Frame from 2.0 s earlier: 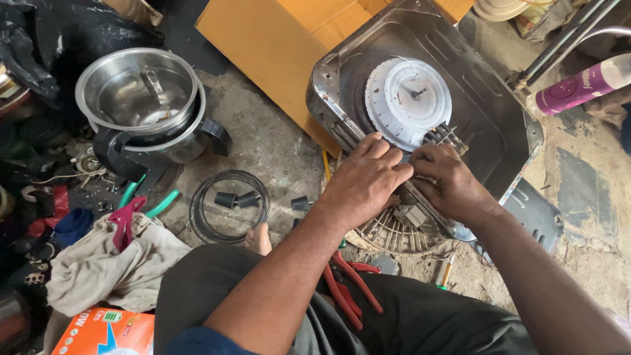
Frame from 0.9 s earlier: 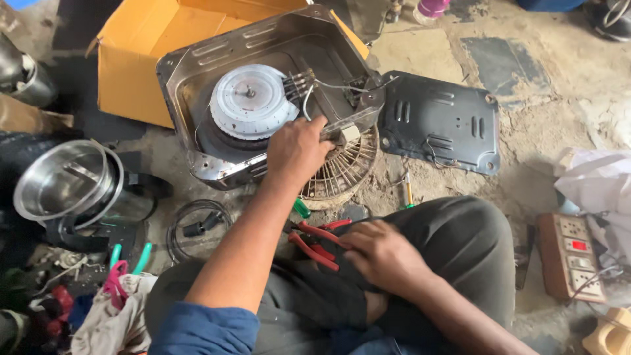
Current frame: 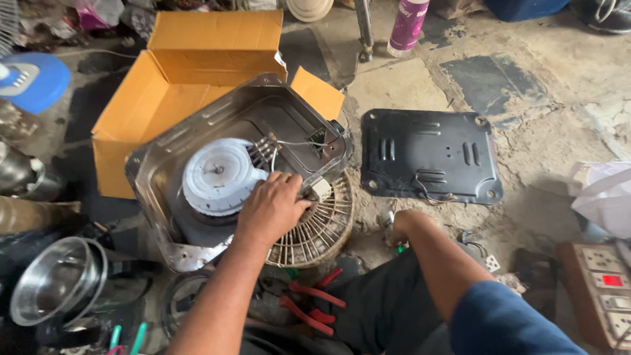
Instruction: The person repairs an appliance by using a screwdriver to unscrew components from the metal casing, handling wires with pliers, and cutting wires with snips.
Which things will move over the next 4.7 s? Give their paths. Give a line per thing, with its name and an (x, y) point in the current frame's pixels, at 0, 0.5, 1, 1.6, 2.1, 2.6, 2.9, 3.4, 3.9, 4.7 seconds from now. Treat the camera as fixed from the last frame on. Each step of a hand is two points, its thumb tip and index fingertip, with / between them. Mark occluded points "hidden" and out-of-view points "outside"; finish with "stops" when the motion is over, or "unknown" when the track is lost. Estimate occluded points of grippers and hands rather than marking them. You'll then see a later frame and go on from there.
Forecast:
metal electric stove casing with round white plate: (240, 168) (237, 164) (236, 165) (234, 165) (234, 167) (230, 174) (237, 164) (235, 155) (234, 158) (215, 162)
green-handled screwdriver with yellow shaft: (397, 240) (382, 200) (355, 227) (357, 225) (355, 225) (360, 215) (374, 211) (351, 188) (350, 197) (351, 209)
left hand: (308, 202)/(295, 184) (307, 194)/(296, 180) (307, 197)/(293, 184) (305, 198)/(294, 182) (305, 196)/(295, 179) (305, 187)/(294, 174) (293, 171)/(292, 158) (274, 160)/(272, 148) (289, 167)/(287, 155) (303, 181)/(295, 170)
right hand: (392, 240)/(401, 238) (392, 208)/(382, 203) (358, 238)/(353, 221) (358, 235)/(355, 216) (358, 233)/(354, 216) (366, 226)/(365, 205) (385, 233)/(384, 209) (360, 210)/(359, 190) (358, 214)/(358, 196) (351, 220)/(357, 214)

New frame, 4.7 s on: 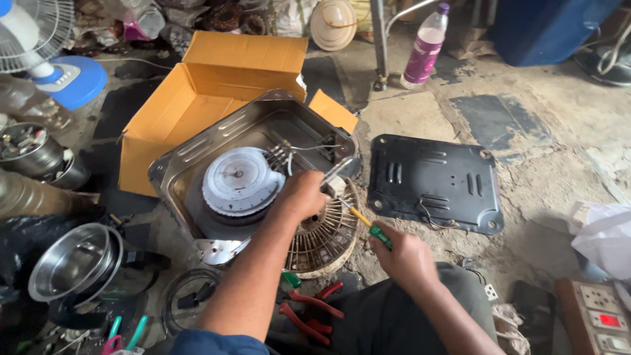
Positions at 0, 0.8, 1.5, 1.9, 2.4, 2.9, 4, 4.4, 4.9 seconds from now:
metal electric stove casing with round white plate: (252, 173) (253, 171) (249, 174) (250, 173) (250, 174) (253, 173) (236, 178) stops
green-handled screwdriver with yellow shaft: (372, 227) (370, 232) (370, 233) (372, 231) (369, 233) (368, 233) (341, 201) (336, 199) (335, 201)
left hand: (329, 198)/(322, 187) (323, 197)/(324, 188) (314, 198)/(318, 187) (321, 201)/(319, 199) (323, 197)/(321, 195) (320, 197)/(322, 195) (323, 171)/(319, 163) (324, 173)/(321, 165) (321, 177)/(319, 171)
right hand: (371, 236)/(376, 232) (372, 240)/(376, 229) (375, 234)/(370, 226) (377, 234)/(372, 224) (369, 239)/(370, 222) (371, 239)/(369, 226) (333, 184)/(329, 185) (333, 186)/(328, 190) (330, 190)/(325, 193)

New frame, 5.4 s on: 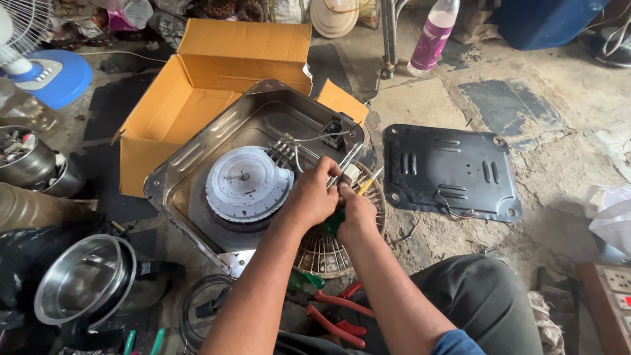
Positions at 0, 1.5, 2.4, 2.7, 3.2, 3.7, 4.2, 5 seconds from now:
metal electric stove casing with round white plate: (254, 174) (265, 167) stops
green-handled screwdriver with yellow shaft: (355, 197) (367, 194) (383, 238) (382, 239) (382, 234) stops
left hand: (334, 184)/(332, 170) (337, 201)/(325, 185) stops
right hand: (344, 184)/(343, 187) (351, 200)/(360, 186) (391, 244)/(380, 230) (396, 241)/(381, 231) (391, 238)/(383, 232) (385, 242)/(387, 229) (385, 236)/(381, 229) (392, 236)/(385, 230)

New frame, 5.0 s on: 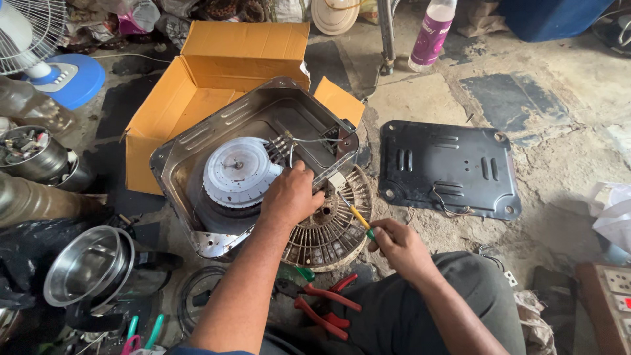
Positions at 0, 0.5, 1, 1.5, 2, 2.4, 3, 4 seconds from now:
metal electric stove casing with round white plate: (252, 166) (251, 166) (250, 167) (251, 167) (253, 166) (252, 168) (247, 177) (239, 177)
green-handled screwdriver with yellow shaft: (370, 230) (369, 228) (366, 231) (379, 213) (359, 189) (362, 189) (355, 206) (349, 198)
left hand: (319, 196)/(306, 181) (320, 196)/(308, 181) (319, 196)/(306, 180) (321, 195)/(306, 180) (319, 199)/(306, 185) (321, 200)/(309, 188) (308, 173)/(310, 172) (293, 185)/(300, 181)
right hand: (375, 231)/(370, 225) (367, 234)/(367, 223) (373, 229)/(365, 225) (363, 221)/(370, 214) (340, 195)/(342, 186) (341, 195)/(345, 188) (332, 203)/(341, 193) (328, 196)/(341, 184)

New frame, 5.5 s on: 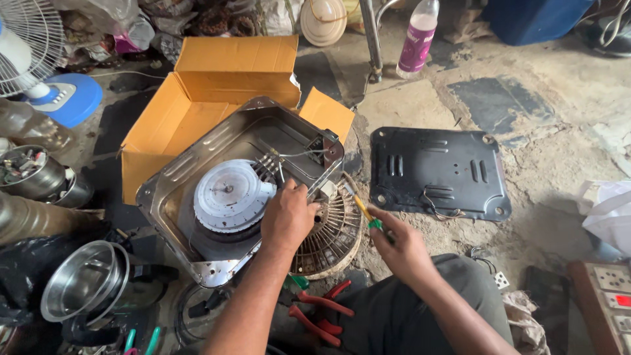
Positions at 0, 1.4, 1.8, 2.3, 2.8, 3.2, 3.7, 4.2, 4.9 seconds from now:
green-handled screwdriver with yellow shaft: (372, 221) (368, 237) (369, 237) (370, 237) (369, 234) (368, 233) (367, 234) (367, 232) (363, 236)
right hand: (371, 231)/(369, 205) (374, 241)/(369, 236) (374, 241)/(369, 236) (375, 241)/(370, 236) (369, 241)/(374, 242) (372, 231)/(375, 248) (365, 240)/(374, 238) (366, 241)/(378, 235) (363, 234)/(360, 243)

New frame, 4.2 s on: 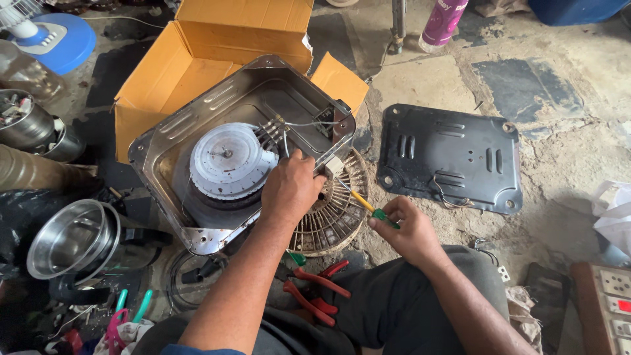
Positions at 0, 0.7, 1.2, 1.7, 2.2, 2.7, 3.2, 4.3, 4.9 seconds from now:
green-handled screwdriver with yellow shaft: (375, 211) (370, 215) (369, 219) (372, 219) (367, 228) (364, 227) (360, 228) (353, 221) (352, 227)
left hand: (323, 180)/(311, 170) (324, 182)/(311, 169) (323, 181)/(310, 170) (320, 184)/(318, 175) (317, 190)/(321, 169) (320, 187)/(326, 173) (316, 187)/(324, 166) (316, 185)/(320, 167) (312, 186)/(320, 169)
right hand: (373, 220)/(385, 215) (371, 212)/(366, 222) (365, 223)/(363, 215) (372, 217)/(367, 219) (368, 226)/(359, 218) (370, 220)/(355, 214) (359, 235)/(358, 227) (350, 235)/(349, 212) (354, 225)/(344, 214)

